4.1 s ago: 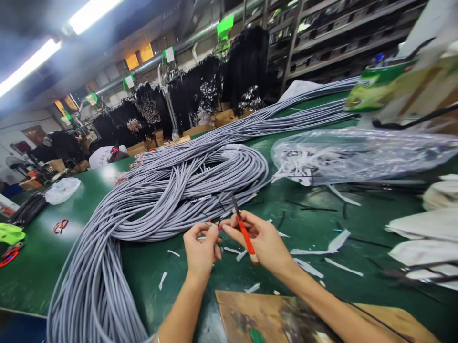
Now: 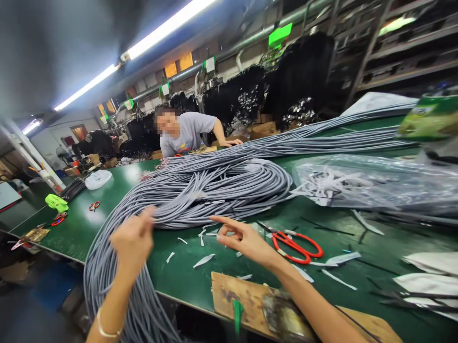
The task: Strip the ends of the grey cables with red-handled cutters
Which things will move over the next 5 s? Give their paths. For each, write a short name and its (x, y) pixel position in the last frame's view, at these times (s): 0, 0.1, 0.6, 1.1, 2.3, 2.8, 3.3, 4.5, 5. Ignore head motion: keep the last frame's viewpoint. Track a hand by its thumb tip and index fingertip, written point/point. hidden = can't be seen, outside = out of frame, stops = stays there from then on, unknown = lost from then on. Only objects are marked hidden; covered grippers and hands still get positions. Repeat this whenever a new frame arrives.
grey cable: (149, 217) (177, 237) (211, 226) (219, 232) (208, 229) (209, 224) (213, 228) (213, 226) (210, 225)
left hand: (149, 221)/(146, 212) (184, 234)/(186, 228) (225, 221)/(234, 223) (229, 229)/(237, 229) (219, 226)/(224, 224) (220, 220)/(225, 221) (221, 224)/(227, 225) (222, 225)/(228, 223) (214, 220)/(222, 222)
right hand: (212, 235)/(206, 219) (220, 227)/(211, 217) (228, 216)/(228, 220) (224, 216)/(230, 225) (220, 233)/(227, 251) (230, 219)/(238, 240) (227, 221)/(235, 243) (228, 220)/(236, 240) (234, 217)/(230, 224)

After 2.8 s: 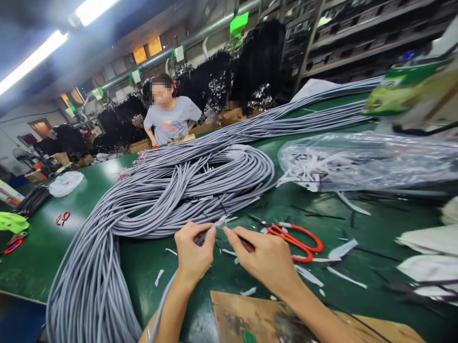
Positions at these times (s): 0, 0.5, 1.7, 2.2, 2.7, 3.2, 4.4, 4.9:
grey cable: (200, 234) (206, 239) (205, 237) (201, 235) (204, 235) (204, 236) (209, 243) (210, 244)
left hand: (212, 227)/(218, 227) (214, 232)/(221, 231) (216, 233)/(222, 229) (206, 228)/(214, 228) (211, 229)/(221, 233) (213, 226)/(220, 235) (226, 234)/(227, 243) (232, 239)/(232, 250)
right hand: (226, 228)/(236, 250) (224, 231)/(234, 257) (224, 229)/(234, 250) (231, 225)/(226, 231) (225, 228)/(224, 235) (223, 240)/(225, 253) (231, 229)/(224, 231) (223, 234)/(222, 241)

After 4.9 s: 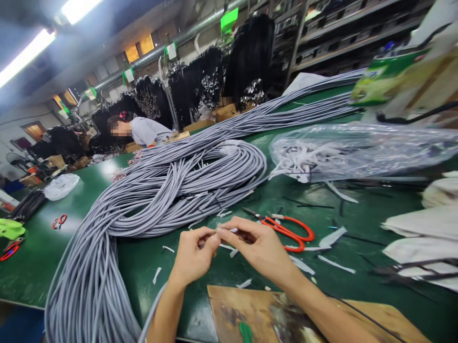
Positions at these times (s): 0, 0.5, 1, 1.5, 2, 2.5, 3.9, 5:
grey cable: (204, 240) (204, 238) (204, 234) (206, 236) (200, 239) (200, 241) (198, 239) (194, 236)
left hand: (225, 234)/(226, 244) (213, 230)/(221, 239) (210, 224)/(209, 244) (214, 226)/(214, 245) (216, 228)/(216, 235) (216, 232)/(220, 236) (213, 233)/(214, 232) (203, 219)/(205, 236)
right hand: (216, 229)/(216, 237) (239, 205)/(243, 217) (223, 224)/(226, 236) (221, 228)/(227, 244) (218, 230)/(221, 220) (218, 228)/(216, 232) (227, 220)/(233, 234) (218, 244)/(232, 266)

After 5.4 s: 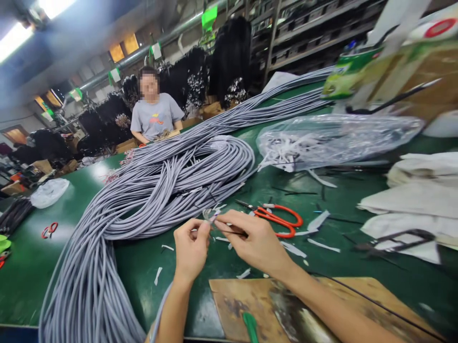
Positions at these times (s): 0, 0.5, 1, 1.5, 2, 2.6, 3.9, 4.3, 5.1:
grey cable: (197, 232) (195, 233) (195, 235) (198, 234) (200, 237) (199, 239) (199, 242) (193, 234) (205, 242)
left hand: (212, 221)/(211, 229) (216, 223)/(217, 224) (203, 227)/(208, 232) (215, 226)/(215, 221) (218, 235)/(216, 243) (216, 239)/(216, 245) (218, 236)/(217, 245) (204, 222)/(210, 221) (219, 232)/(223, 234)
right hand: (217, 221)/(211, 225) (224, 225)/(218, 232) (215, 223)/(214, 230) (213, 227)/(209, 237) (215, 223)/(212, 229) (215, 223)/(216, 232) (213, 221)/(235, 241) (212, 226)/(216, 242) (234, 205)/(227, 214)

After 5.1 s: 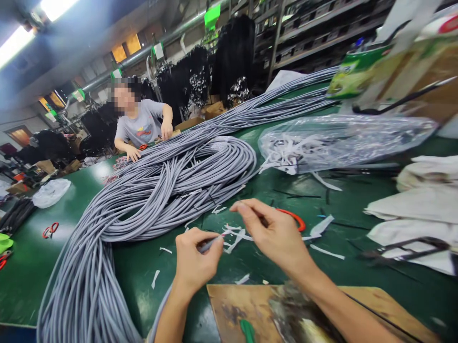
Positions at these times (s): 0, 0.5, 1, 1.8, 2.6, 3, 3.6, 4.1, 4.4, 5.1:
red-handled cutters: (292, 220) (292, 220) (292, 220) (292, 220) (292, 220) (292, 220) (292, 220) (297, 221) (255, 216) (230, 248)
grey cable: (204, 247) (196, 250) (184, 234) (197, 235) (193, 235) (202, 243) (204, 243) (189, 233) (184, 230) (184, 239)
left hand: (218, 237)/(223, 239) (219, 249)/(220, 251) (200, 224)/(205, 224) (210, 227)/(215, 229) (209, 232)/(212, 234) (217, 238)/(222, 240) (216, 238)/(221, 243) (197, 228)/(200, 218) (189, 223)/(203, 220) (192, 233)/(204, 252)
right hand: (233, 210)/(226, 218) (216, 239)/(224, 249) (215, 224)/(212, 240) (221, 220)/(213, 229) (213, 229)/(218, 238) (219, 220)/(223, 229) (215, 223)/(230, 238) (251, 217)/(246, 221) (253, 211)/(253, 217) (205, 238)/(229, 245)

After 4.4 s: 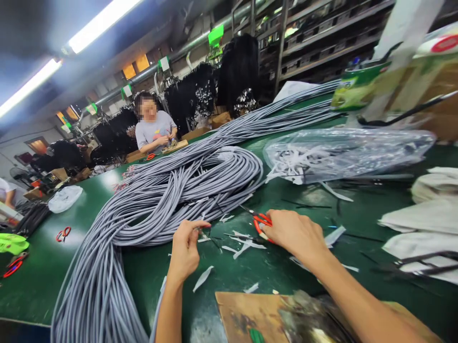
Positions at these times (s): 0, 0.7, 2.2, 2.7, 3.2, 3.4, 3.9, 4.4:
red-handled cutters: (263, 225) (235, 251) (242, 238) (232, 246) (233, 242) (244, 242) (231, 244) (232, 243)
grey cable: (192, 235) (191, 244) (202, 244) (188, 239) (190, 237) (201, 244) (201, 247) (191, 240)
left hand: (197, 228)/(210, 227) (200, 238)/(211, 257) (204, 227)/(211, 230) (195, 231)/(201, 240) (200, 230)/(201, 223) (212, 237)/(217, 232) (209, 252)/(225, 242) (195, 230)/(207, 237)
right hand: (262, 220)/(261, 227) (212, 244)/(237, 251) (214, 239)/(229, 237) (214, 237)/(221, 241) (214, 232)/(227, 241) (223, 227)/(227, 231) (237, 247)/(222, 247) (214, 235)/(225, 244)

